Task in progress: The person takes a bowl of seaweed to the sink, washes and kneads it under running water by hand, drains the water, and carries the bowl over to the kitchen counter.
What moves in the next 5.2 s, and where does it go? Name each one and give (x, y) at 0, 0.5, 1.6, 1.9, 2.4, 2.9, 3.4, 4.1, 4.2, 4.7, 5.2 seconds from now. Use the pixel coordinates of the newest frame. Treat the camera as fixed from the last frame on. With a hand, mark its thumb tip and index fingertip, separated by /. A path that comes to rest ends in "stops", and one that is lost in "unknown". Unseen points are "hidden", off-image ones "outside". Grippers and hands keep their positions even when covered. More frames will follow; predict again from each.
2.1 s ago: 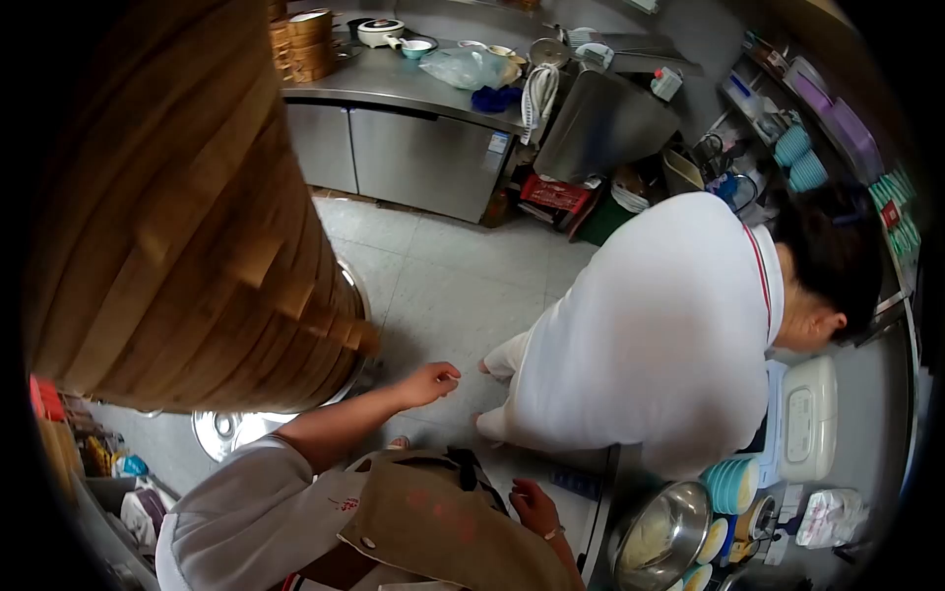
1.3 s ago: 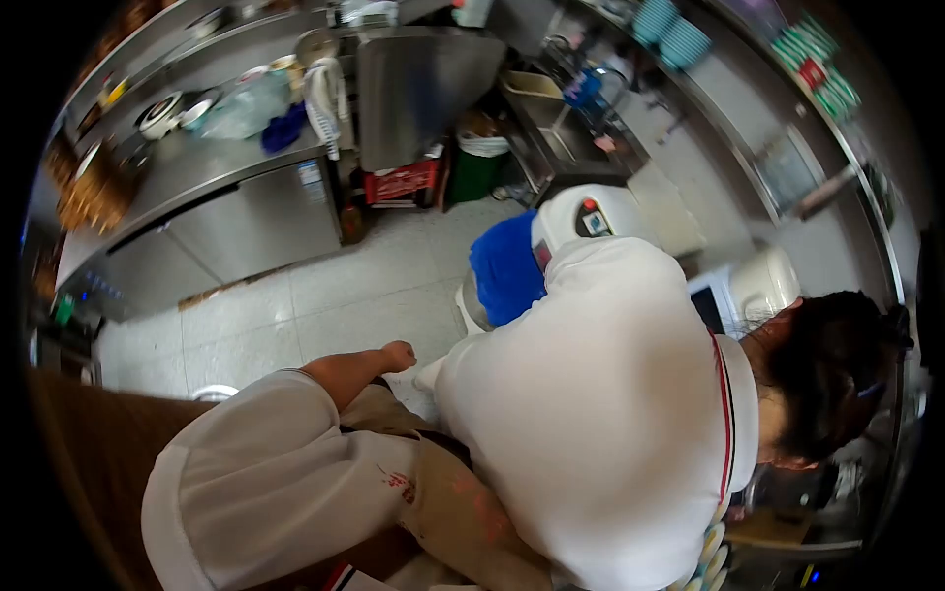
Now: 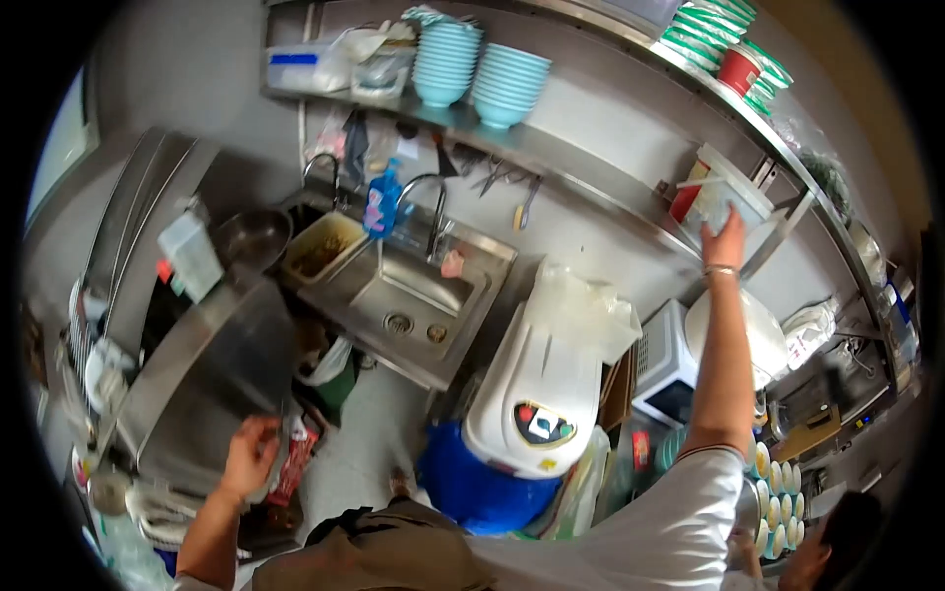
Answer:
white plastic bucket: (719, 198) (710, 201) (375, 282) (381, 270) (369, 261) (369, 261) (386, 267) (378, 271) stops
dark shredded seaweed: hidden hidden (363, 269) (374, 258) (368, 254) (365, 251) (381, 258) stops
left hand: (272, 442)/(275, 427) (306, 354)/(308, 343) (332, 276)/(333, 286) (352, 269)/(341, 275) (347, 257)/(337, 264) (348, 257)/(337, 264) (362, 262)/(352, 267) (356, 259)/(340, 255) (357, 258)/(341, 255) (354, 262)/(336, 256) (353, 262)/(344, 262)
right hand: (704, 225)/(731, 201) (728, 196)/(736, 176) (388, 295)/(381, 282) (403, 281)/(397, 271) (449, 235)/(446, 229) (423, 231)/(423, 226) (430, 248)/(429, 245) (416, 260)/(418, 257) stops

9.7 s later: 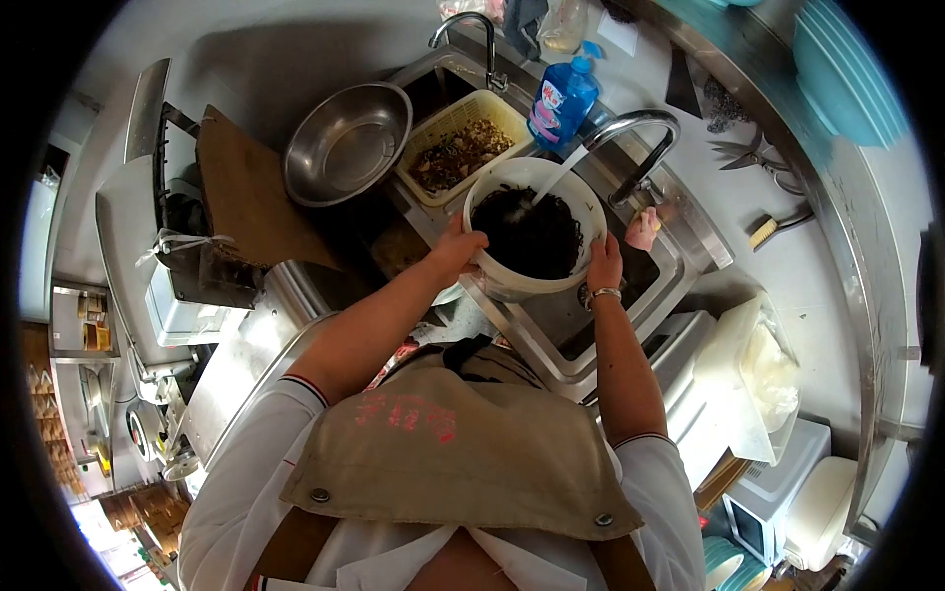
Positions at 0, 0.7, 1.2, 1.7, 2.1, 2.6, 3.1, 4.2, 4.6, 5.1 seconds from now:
dark shredded seaweed: (527, 232) (526, 232) (526, 232) (526, 232) (528, 232) (520, 233) (519, 239) (526, 260) (520, 241) (534, 263)
right hand: (597, 239)/(604, 226) (595, 241)/(600, 232) (595, 241)/(599, 230) (597, 240)/(602, 229) (596, 240)/(601, 230) (546, 219)/(558, 199) (489, 217)/(495, 210) (485, 263)/(477, 252) (545, 271)/(537, 249) (497, 268)/(493, 243)

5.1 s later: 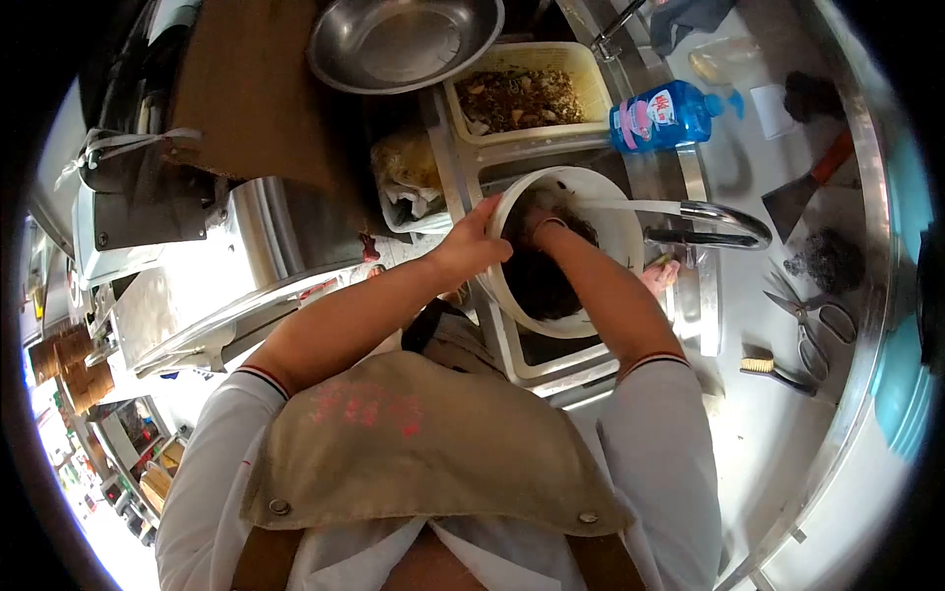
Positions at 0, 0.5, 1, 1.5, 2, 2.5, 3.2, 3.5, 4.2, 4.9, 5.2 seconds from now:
white plastic bucket: (564, 251) (563, 255) (562, 254) (563, 257) (562, 256) (564, 258) (563, 259) (558, 263) (570, 259) (580, 257) (582, 257)
left hand: (510, 249)/(508, 200) (508, 257)/(501, 208) (506, 257)/(503, 206) (511, 260)/(505, 209) (505, 264)/(500, 212) (511, 267)/(502, 211) (508, 267)/(501, 212) (501, 270)/(498, 218) (520, 262)/(510, 213) stops
right hand: (507, 249)/(513, 215) (565, 307)/(561, 256) (509, 247)/(516, 226) (576, 318)/(581, 279) (530, 264)/(536, 246) (562, 264)/(575, 229) (545, 294)/(541, 264) (540, 295)/(538, 263) (556, 279)/(570, 243) (522, 262)/(517, 246) (558, 294)/(548, 263)

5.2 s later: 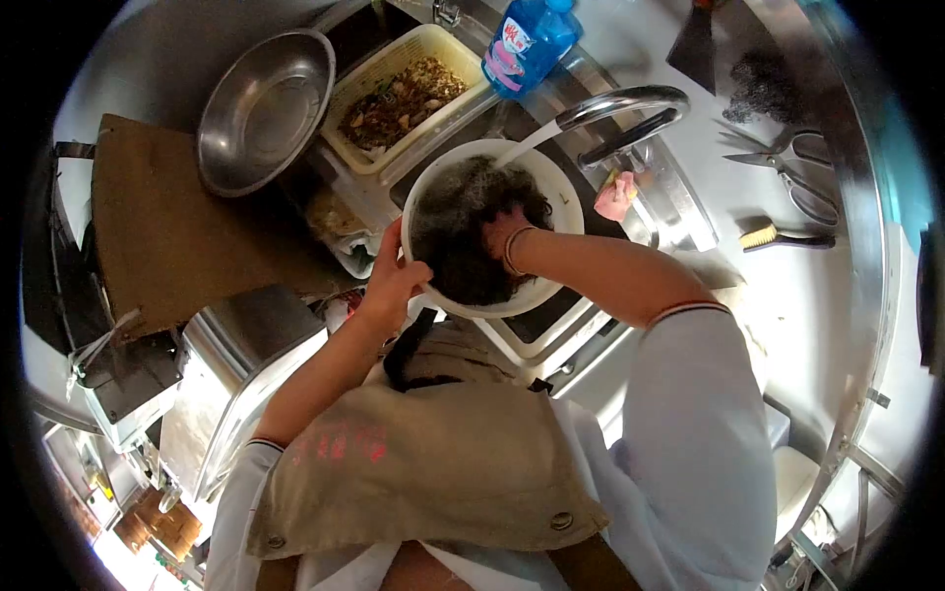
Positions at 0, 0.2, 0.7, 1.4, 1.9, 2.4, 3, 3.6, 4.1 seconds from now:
right hand: (510, 267)/(491, 242) (484, 256)/(474, 232) (464, 280)/(439, 231) (443, 284)/(434, 262) (467, 222)/(474, 203) (493, 293)/(465, 274) (441, 247)/(437, 212) (481, 268)/(464, 247) (481, 243)/(465, 228)

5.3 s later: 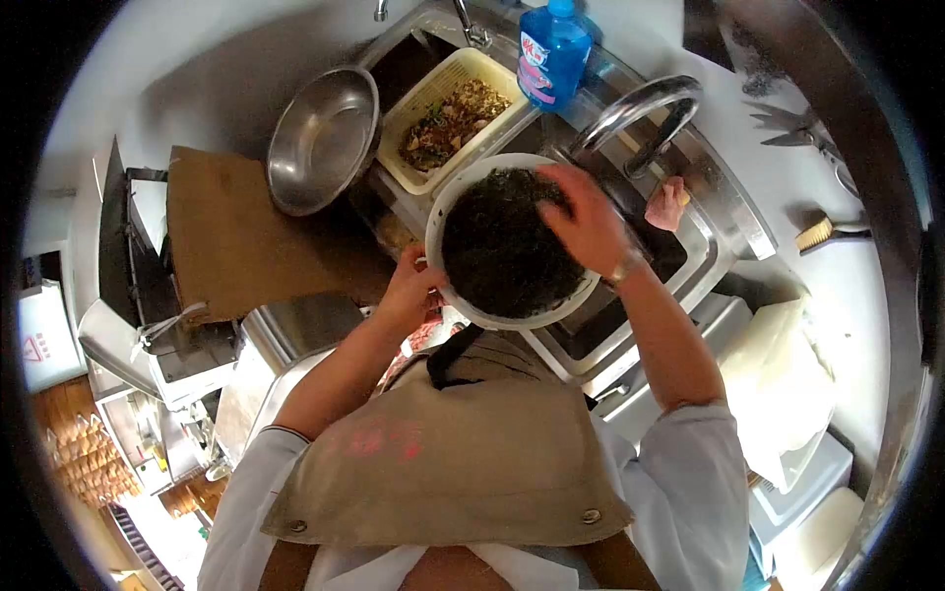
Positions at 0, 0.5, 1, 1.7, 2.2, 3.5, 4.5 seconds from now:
white plastic bucket: (512, 242) (511, 251) (510, 243) (478, 216) (481, 206) (504, 208) (515, 205)
dark shredded seaweed: (509, 244) (500, 258) (491, 245) (470, 209) (482, 193) (527, 192) hidden
left hand: (441, 277)/(434, 254) (441, 281)/(437, 255) (443, 246)/(433, 228) (428, 196)/(414, 183) (451, 164)/(430, 161) (536, 144)/(503, 148) (557, 147)/(514, 149)
right hand: (546, 202)/(547, 171) (498, 247)/(501, 201) (488, 235)/(503, 195) (455, 202)/(475, 170) (460, 192)/(479, 158) (492, 190)/(491, 170) (506, 192)/(504, 169)

